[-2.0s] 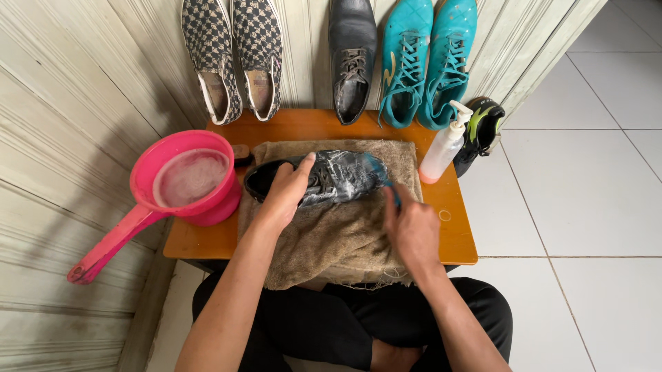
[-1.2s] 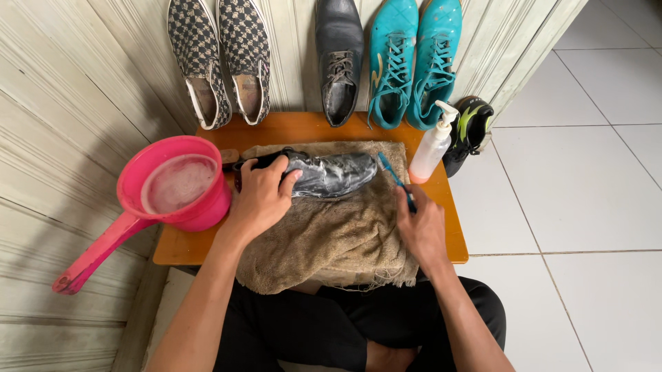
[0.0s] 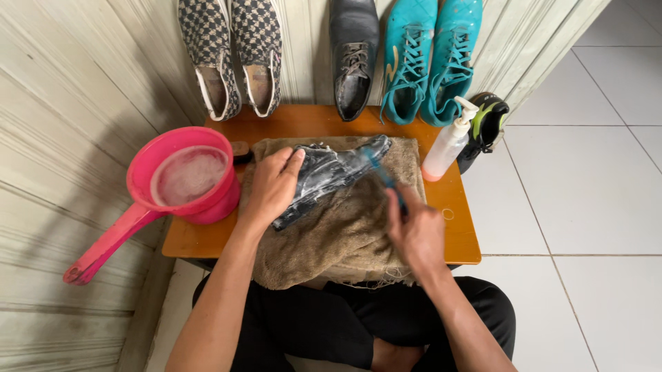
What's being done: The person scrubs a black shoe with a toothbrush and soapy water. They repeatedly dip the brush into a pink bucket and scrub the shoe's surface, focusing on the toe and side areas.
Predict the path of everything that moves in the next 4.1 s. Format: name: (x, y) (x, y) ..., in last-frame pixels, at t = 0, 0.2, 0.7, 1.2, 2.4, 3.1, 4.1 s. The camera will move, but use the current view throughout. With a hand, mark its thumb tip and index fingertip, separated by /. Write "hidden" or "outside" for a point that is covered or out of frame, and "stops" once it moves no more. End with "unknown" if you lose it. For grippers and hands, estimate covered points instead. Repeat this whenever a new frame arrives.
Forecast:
soapy black leather shoe: (323, 176) (325, 178) (326, 178) (331, 162) (334, 181) stops
blue toothbrush: (386, 179) (359, 199) (348, 197) (335, 172) (222, 151) (215, 148) (297, 138)
left hand: (300, 155)/(298, 173) (299, 161)/(302, 180) (300, 158)/(307, 173) (308, 140)/(305, 134) (273, 180)/(276, 180) (274, 180)/(277, 183) (252, 181)/(254, 170)
right hand: (380, 195)/(384, 189) (364, 218)/(364, 211) (355, 213)/(352, 211) (340, 186)/(336, 190) (226, 158)/(226, 152) (214, 158)/(221, 154) (316, 152)/(310, 157)

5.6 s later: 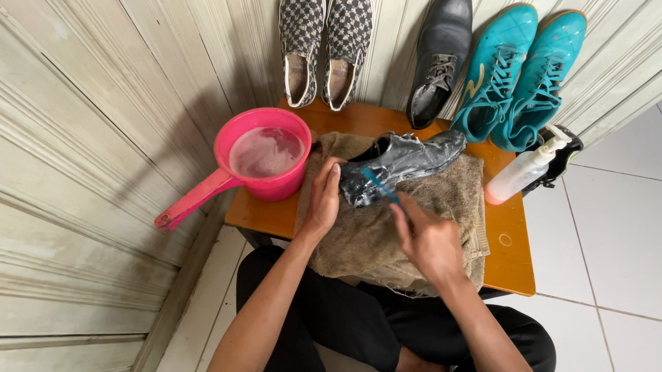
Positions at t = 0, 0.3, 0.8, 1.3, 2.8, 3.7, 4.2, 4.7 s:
blue toothbrush: (386, 191) (388, 206) (412, 192) (410, 191) (451, 167) (433, 176) (441, 160) (434, 155)
left hand: (335, 169)/(350, 166) (330, 166)/(339, 159) (330, 163)/(339, 156) (329, 166)/(328, 157) (344, 165)/(343, 170) (344, 164)/(343, 172) (352, 168)/(349, 172) (354, 172)/(351, 175)
right hand: (394, 212)/(393, 200) (399, 225)/(397, 212) (417, 212)/(416, 198) (415, 208)/(411, 201) (451, 182)/(445, 181) (435, 190)/(429, 191) (440, 174)/(436, 179) (436, 165)/(431, 172)

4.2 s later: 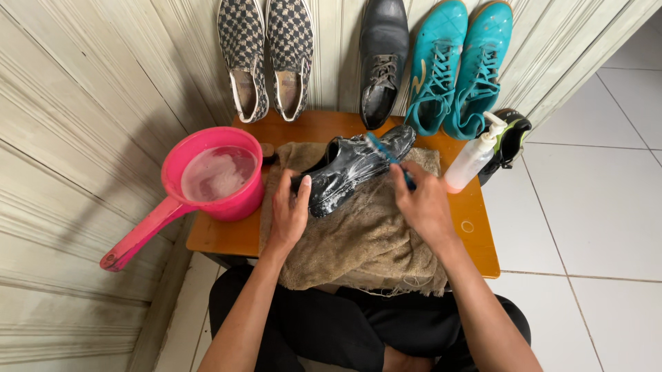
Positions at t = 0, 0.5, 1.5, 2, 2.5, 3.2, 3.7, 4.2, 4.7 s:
blue toothbrush: (391, 159) (382, 156) (365, 191) (386, 177) (367, 169) (338, 194) (362, 199) (355, 220) (388, 228)
left hand: (306, 178)/(306, 182) (309, 182)/(308, 184) (304, 178)/(304, 183) (303, 177)/(303, 181) (294, 179)/(303, 183) (295, 177)/(304, 183) (291, 177)/(300, 186) (292, 178)/(301, 185) (288, 183)/(295, 182)
right hand: (391, 174)/(390, 178) (384, 165)/(382, 172) (372, 210)/(373, 210) (385, 193)/(383, 194) (372, 187)/(372, 189) (347, 213)/(347, 212) (370, 215)/(363, 213) (366, 231)/(358, 227) (389, 241)/(391, 242)

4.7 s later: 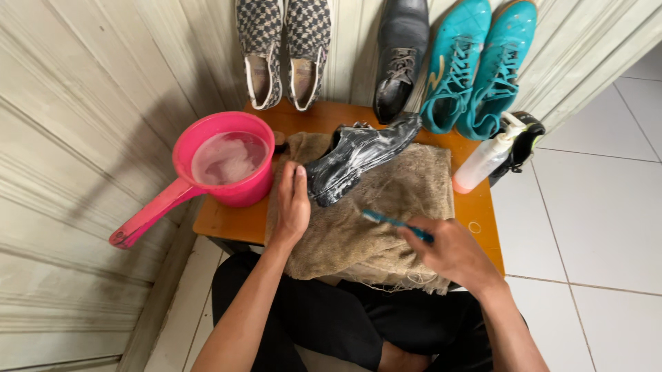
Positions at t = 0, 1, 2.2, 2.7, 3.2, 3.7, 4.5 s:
soapy black leather shoe: (361, 156) (356, 171) (361, 167) (363, 170) (365, 179) (357, 166) (379, 181)
blue toothbrush: (397, 224) (437, 203) (421, 179) (424, 182) (428, 185) (461, 173) (435, 185)
left hand: (298, 173)/(306, 172) (376, 174)/(360, 184) (363, 149)/(349, 150) (380, 174)/(360, 174) (378, 200)/(367, 211) (354, 161)/(350, 157) (313, 192)/(333, 152)
right hand: (398, 237)/(399, 238) (439, 219)/(437, 223) (423, 193)/(421, 188) (423, 195)/(422, 190) (428, 198)/(426, 195) (462, 193)/(449, 191) (438, 202)/(429, 196)

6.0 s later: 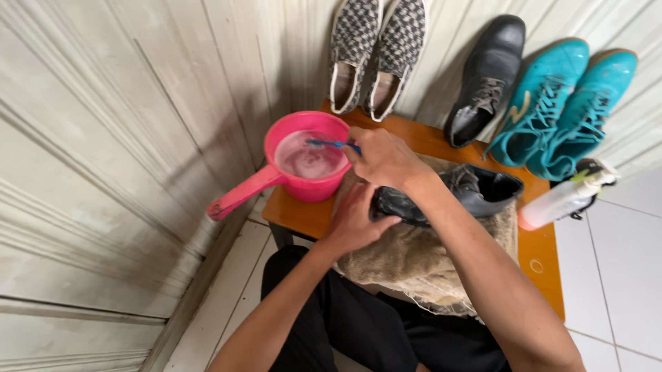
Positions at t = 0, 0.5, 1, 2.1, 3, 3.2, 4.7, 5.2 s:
blue toothbrush: (335, 145) (455, 196) (452, 205) (425, 219) (430, 218) (416, 223) (429, 220) (432, 236)
left hand: (398, 221)/(384, 186) (405, 236)/(393, 193) stops
right hand: (344, 149)/(346, 148) (463, 213)/(454, 201) (460, 227)/(463, 218) (436, 239)/(428, 227) (438, 238)/(435, 227) (430, 241)/(427, 231) (439, 240)/(433, 228) (443, 256)/(436, 239)

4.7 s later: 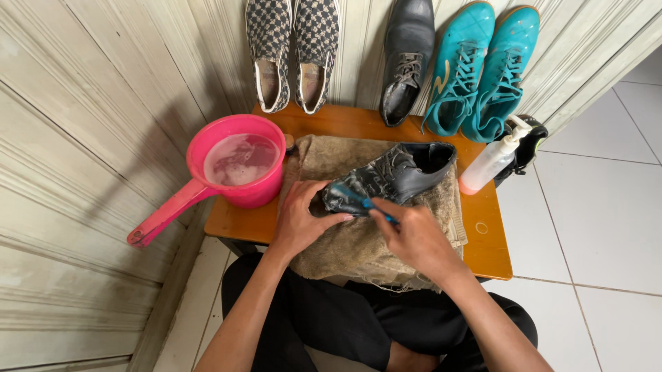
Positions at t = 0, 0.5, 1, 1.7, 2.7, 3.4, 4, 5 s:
blue toothbrush: (364, 203) (369, 217) (363, 227) (355, 227) (375, 194) (389, 190) (423, 233) (396, 212)
left hand: (349, 222)/(330, 184) (348, 222)/(329, 184) (344, 222)/(330, 185) (342, 223)/(330, 185) (328, 201)/(333, 180) stops
right hand: (375, 220)/(370, 210) (382, 235)/(374, 220) (377, 242)/(371, 229) (370, 239)/(365, 228) (380, 210)/(378, 201) (402, 210)/(401, 201) (430, 255)/(436, 239) (405, 232)/(403, 224)

